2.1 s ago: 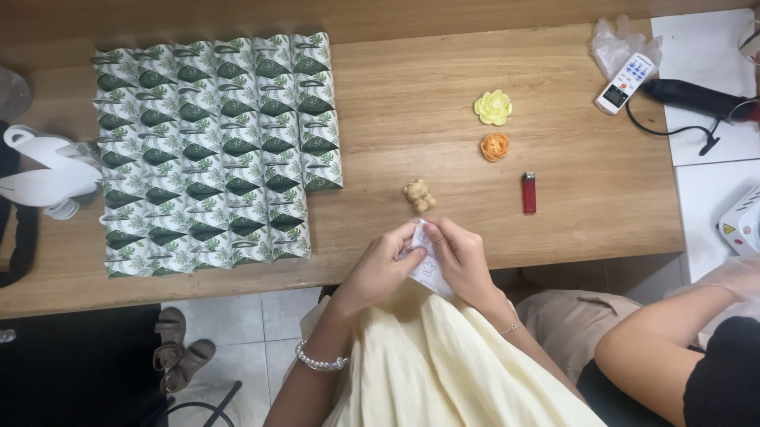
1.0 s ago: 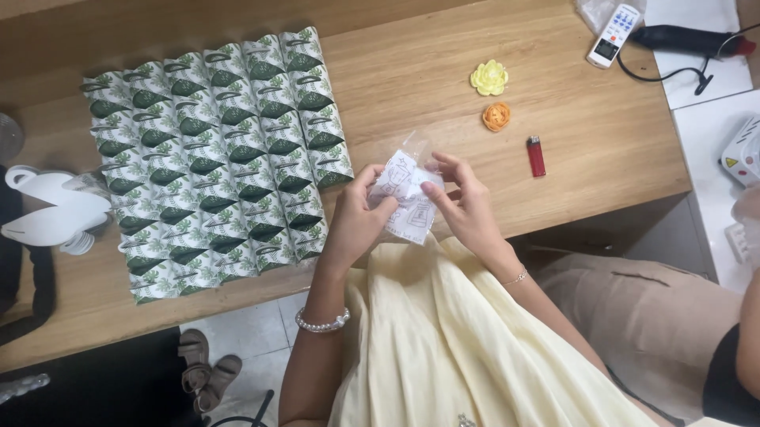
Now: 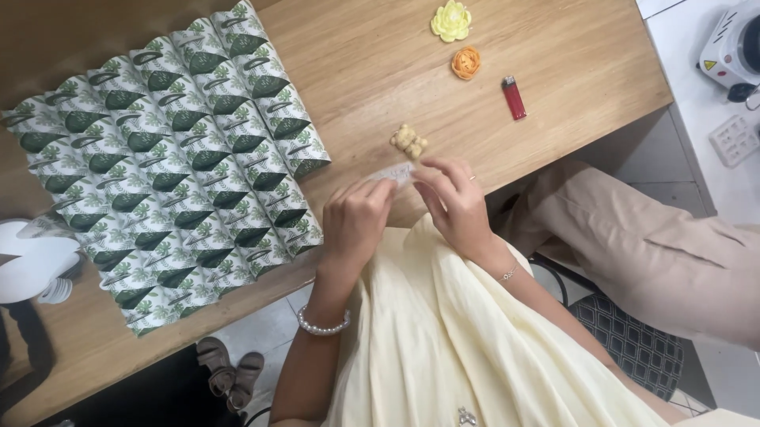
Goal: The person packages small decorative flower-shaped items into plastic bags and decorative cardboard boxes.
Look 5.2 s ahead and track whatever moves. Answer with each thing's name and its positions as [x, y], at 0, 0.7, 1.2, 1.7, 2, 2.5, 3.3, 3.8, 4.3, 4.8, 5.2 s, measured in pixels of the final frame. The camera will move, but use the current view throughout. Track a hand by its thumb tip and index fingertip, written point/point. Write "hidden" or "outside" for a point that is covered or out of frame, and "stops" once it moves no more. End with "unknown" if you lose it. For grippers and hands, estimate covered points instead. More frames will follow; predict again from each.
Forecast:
clear plastic bag with printed card: [394, 177] [402, 177] [387, 178] [428, 204] [425, 206] [366, 207] [379, 188] [390, 177] [407, 172] [433, 173] [428, 172]
beige teddy bear candle: [408, 141] [408, 141] [408, 141] [408, 141] [408, 141] [409, 149] [436, 128] [417, 165] [420, 166] [432, 173] [435, 172]
left hand: [398, 195]/[401, 184] [421, 199]/[405, 176] [421, 194]/[407, 189] [456, 249]/[399, 179] [432, 234]/[403, 178] [396, 226]/[325, 182] [402, 213]/[331, 158] [397, 209]/[349, 140] [407, 202]/[375, 131] [442, 197]/[422, 123] [410, 172]/[412, 159]
right hand: [416, 193]/[408, 181] [429, 193]/[438, 168] [411, 195]/[399, 185] [411, 225]/[398, 198] [417, 219]/[404, 202] [408, 160]/[413, 131] [445, 121]/[435, 112] [422, 152]/[425, 147] [439, 142]/[431, 150] [453, 155]/[443, 154] [458, 155]/[453, 154]

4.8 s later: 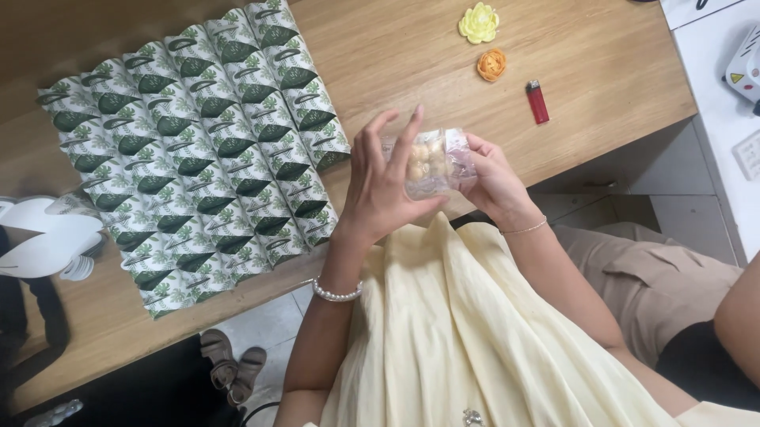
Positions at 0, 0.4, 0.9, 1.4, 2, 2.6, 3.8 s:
clear plastic bag with printed card: [430, 161] [425, 161] [440, 158] [449, 141] [438, 149] [454, 148] [428, 129]
beige teddy bear candle: [425, 160] [430, 160] [433, 166] [441, 144] [442, 156] [450, 147] [414, 151]
left hand: [437, 187]/[418, 108] [406, 160]/[410, 147] [421, 164]/[423, 150] [435, 163]/[423, 136] [436, 173]/[427, 148] [456, 180]/[444, 148] [407, 148]/[411, 133]
right hand: [452, 144]/[442, 143] [458, 145]/[453, 144] [460, 169]/[452, 146] [470, 153]/[474, 136] [461, 171]/[459, 158] [464, 173]/[467, 164] [543, 111]/[511, 93]

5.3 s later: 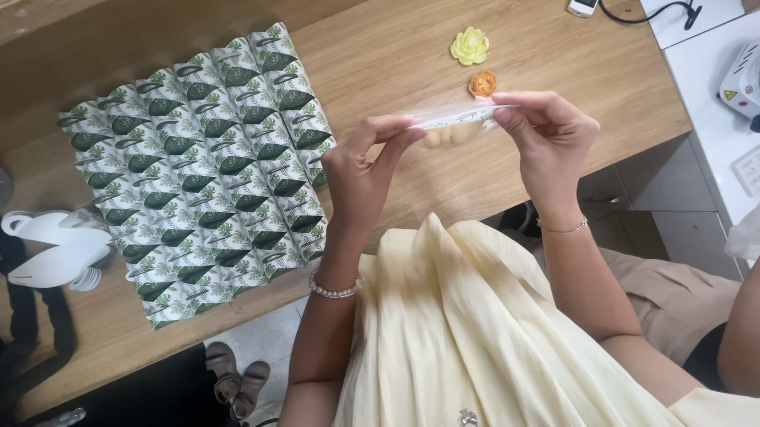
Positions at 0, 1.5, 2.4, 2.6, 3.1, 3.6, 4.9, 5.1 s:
clear plastic bag with printed card: [451, 122] [430, 133] [421, 177] [414, 186] [404, 195] [368, 206] [237, 288] [213, 292]
beige teddy bear candle: [449, 134] [432, 150] [425, 181] [416, 188] [405, 194] [368, 209] [234, 285] [211, 290]
left hand: [418, 133]/[407, 120] [401, 124]/[411, 133] [391, 150]/[366, 125] [379, 160]/[372, 141] [414, 227]/[388, 193] [387, 244]/[358, 217] outside outside
right hand: [497, 110]/[501, 96] [459, 137]/[501, 83] [420, 207]/[442, 122] [415, 215]/[430, 128] [414, 223]/[415, 130] [413, 229]/[381, 140] [237, 274]/[217, 275] [211, 278]/[197, 275]

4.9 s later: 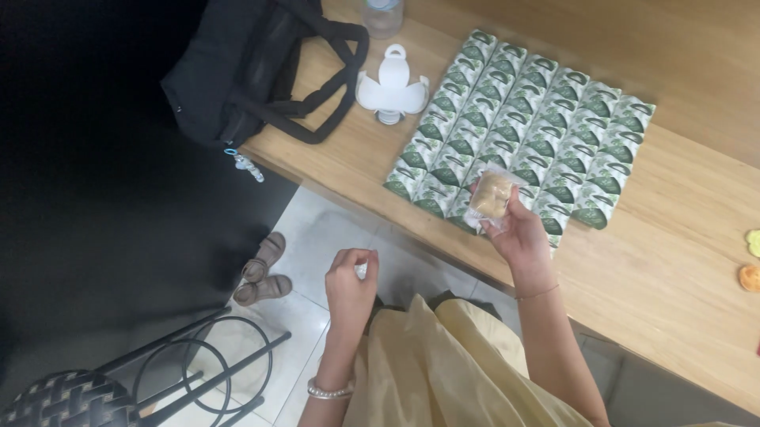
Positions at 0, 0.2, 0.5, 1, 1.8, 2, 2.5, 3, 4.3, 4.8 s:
clear plastic bag with printed card: [490, 198] [474, 184] [452, 169] [456, 153] [415, 167] [408, 186] [427, 221] [509, 312] [681, 295] [726, 301]
beige teddy bear candle: [492, 195] [474, 181] [453, 166] [457, 152] [417, 165] [410, 184] [430, 220] [510, 312] [681, 295] [726, 299]
leaf-patterned folding gift box: [393, 91] [393, 91] [393, 91] [393, 91] [381, 69] [387, 79] [393, 66] [453, 122] [682, 296] [711, 302]
left hand: [375, 255]/[369, 255] [337, 189]/[328, 179] [342, 57]/[337, 42] [363, 43]/[366, 20] [377, 54]/[380, 46] [374, 79]/[382, 64] [389, 43]/[373, 44] [435, 101]/[439, 106] [720, 269]/[693, 280] [732, 305]/[723, 289]
right hand: [513, 191]/[489, 178] [498, 176]/[475, 165] [475, 159]/[457, 153] [478, 147]/[461, 137] [437, 168]/[425, 153] [432, 189]/[420, 174] [449, 229]/[438, 208] [536, 328]/[519, 299] [705, 294]/[691, 287] [747, 303]/[740, 303]

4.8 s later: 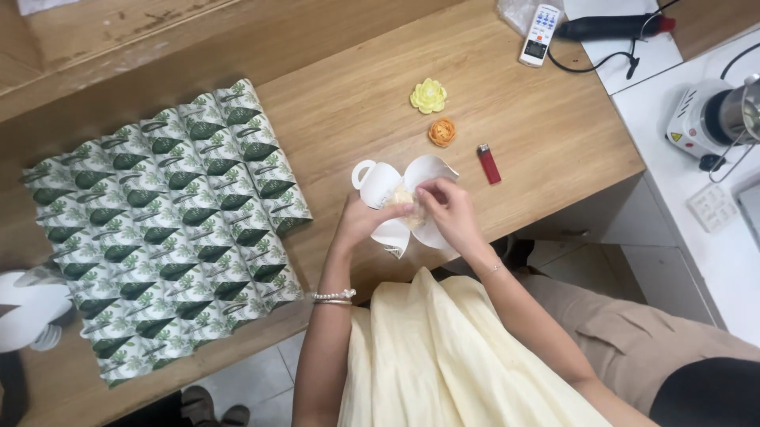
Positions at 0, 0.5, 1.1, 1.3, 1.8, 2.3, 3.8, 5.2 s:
clear plastic bag with printed card: [406, 205] [394, 206] [376, 223] [376, 224] hidden hidden hidden hidden
beige teddy bear candle: [405, 203] [395, 206] [376, 225] [376, 224] hidden hidden hidden hidden
leaf-patterned folding gift box: [406, 208] [395, 205] [377, 214] [382, 223] [390, 231] [385, 230] [380, 214] [379, 213]
left hand: [409, 208]/[400, 193] [387, 202]/[381, 191] [378, 214]/[371, 198] [387, 224]/[381, 207] [384, 231]/[389, 186] [380, 229]/[387, 189] [392, 237]/[367, 176] [389, 233]/[361, 188]
right hand: [417, 193]/[418, 192] [454, 236]/[434, 194] [420, 232]/[401, 228] [409, 228]/[391, 227] [409, 227]/[385, 229] [397, 217]/[398, 208] [395, 192]/[401, 182] [405, 217]/[408, 176]

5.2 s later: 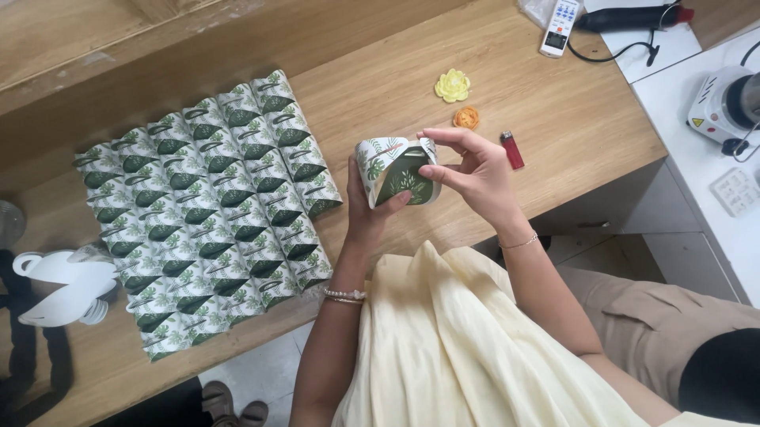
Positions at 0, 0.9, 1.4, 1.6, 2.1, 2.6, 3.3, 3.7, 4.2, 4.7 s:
leaf-patterned folding gift box: [398, 171] [398, 175] [399, 180] [401, 180] [401, 179] [405, 188] [403, 190] [400, 185] stops
left hand: [407, 192]/[379, 149] [408, 197]/[379, 156] [412, 204]/[382, 160] [412, 202]/[382, 159] [412, 202]/[382, 162] [419, 214]/[387, 165] [424, 213]/[393, 160] [419, 208]/[378, 160] [418, 204]/[379, 164] [415, 198]/[378, 163]
right hand: [424, 171]/[427, 130] [424, 172]/[428, 135] [429, 179]/[428, 142] [429, 176]/[431, 142] [431, 178]/[430, 143] [435, 181]/[434, 146] [426, 194]/[418, 156] [432, 171]/[424, 159] [420, 179]/[423, 167] [420, 179]/[422, 165]

